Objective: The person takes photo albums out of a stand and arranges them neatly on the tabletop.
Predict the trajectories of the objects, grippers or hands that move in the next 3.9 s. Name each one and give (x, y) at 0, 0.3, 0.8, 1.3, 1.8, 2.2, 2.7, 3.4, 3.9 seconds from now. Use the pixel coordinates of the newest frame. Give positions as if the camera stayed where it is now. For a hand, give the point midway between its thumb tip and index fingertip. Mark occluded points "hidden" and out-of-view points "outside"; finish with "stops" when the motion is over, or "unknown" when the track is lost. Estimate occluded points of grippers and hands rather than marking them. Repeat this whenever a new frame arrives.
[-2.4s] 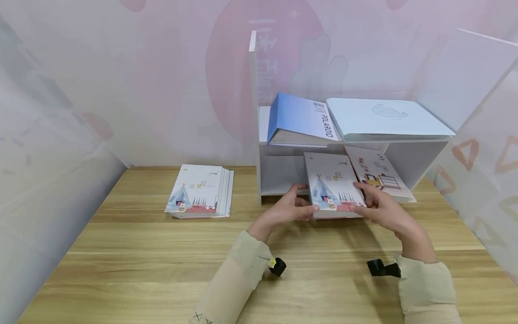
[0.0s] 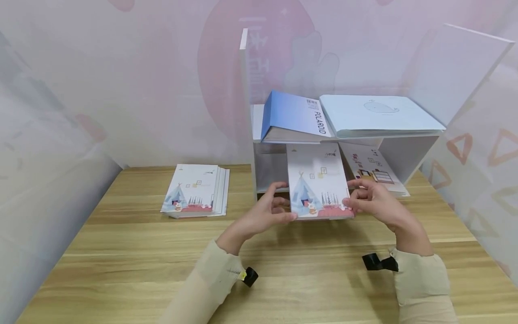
white photo album with blue tent cover: (318, 181) (315, 183) (311, 193) (309, 197) (303, 202) (298, 211) (285, 219) (260, 228) (238, 231)
left hand: (285, 198) (283, 203) (283, 216) (279, 216) (271, 217) (268, 226) (254, 233) (230, 243) (208, 245)
right hand: (337, 193) (335, 196) (331, 204) (328, 207) (323, 214) (317, 223) (303, 231) (280, 240) (259, 244)

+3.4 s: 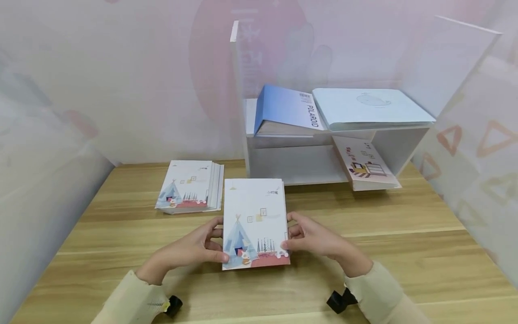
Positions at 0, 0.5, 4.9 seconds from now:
white photo album with blue tent cover: (255, 222) (233, 226) (171, 246)
left hand: (225, 238) (203, 240) (132, 261)
right hand: (274, 234) (254, 238) (189, 258)

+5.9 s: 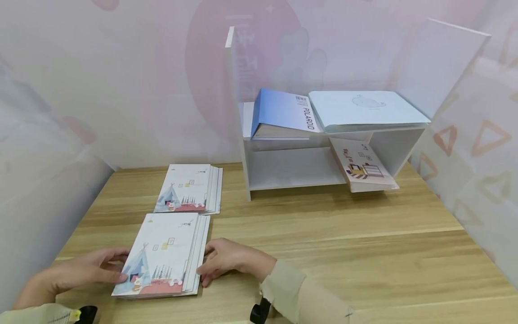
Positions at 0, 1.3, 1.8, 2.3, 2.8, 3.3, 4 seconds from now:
left hand: (124, 261) (145, 227) (169, 219) (185, 214) (197, 208) (218, 203) (254, 198)
right hand: (192, 262) (212, 241) (231, 221) (250, 206) (280, 188) (304, 180) (338, 166)

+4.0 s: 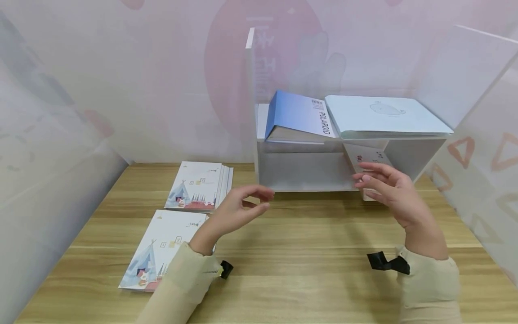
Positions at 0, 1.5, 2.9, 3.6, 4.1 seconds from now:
left hand: (265, 200) (328, 189) (351, 185) stops
right hand: (353, 173) (412, 172) (394, 182) (394, 184) (395, 187)

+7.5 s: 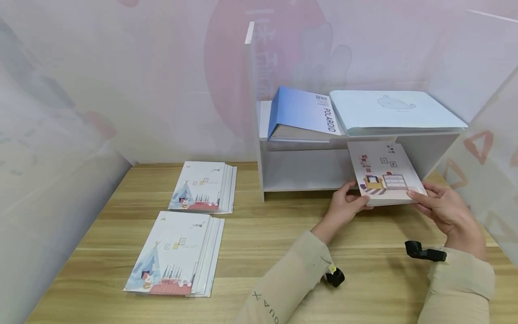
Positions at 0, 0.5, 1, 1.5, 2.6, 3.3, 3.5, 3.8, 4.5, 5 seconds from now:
white photo album with yellow armchair cover: (384, 169) (386, 167) (383, 166) (381, 165) (368, 165) (354, 166) (350, 166) (346, 166) (335, 168) (329, 169)
left hand: (358, 189) (356, 186) (352, 186) (348, 186) (335, 186) (321, 186) (317, 186) (313, 187) (302, 188) (296, 190)

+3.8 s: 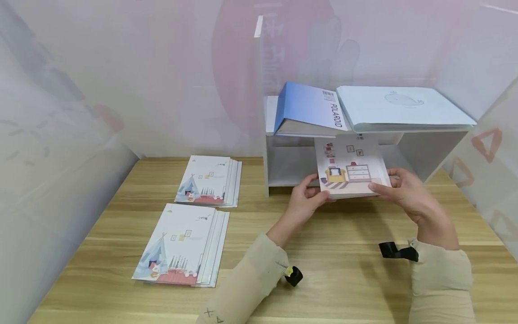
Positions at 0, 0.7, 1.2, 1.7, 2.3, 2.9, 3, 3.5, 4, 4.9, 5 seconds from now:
white photo album with yellow armchair cover: (351, 163) (341, 164) (334, 165) (325, 168) (319, 172) (311, 180) (310, 182) (307, 193) (302, 206) (288, 224) (286, 224)
left hand: (318, 183) (307, 183) (301, 185) (292, 190) (285, 195) (278, 204) (277, 207) (273, 218) (268, 231) (254, 249) (252, 249)
right hand: (367, 179) (356, 179) (349, 183) (339, 189) (331, 194) (324, 205) (322, 208) (318, 221) (312, 232) (298, 249) (295, 249)

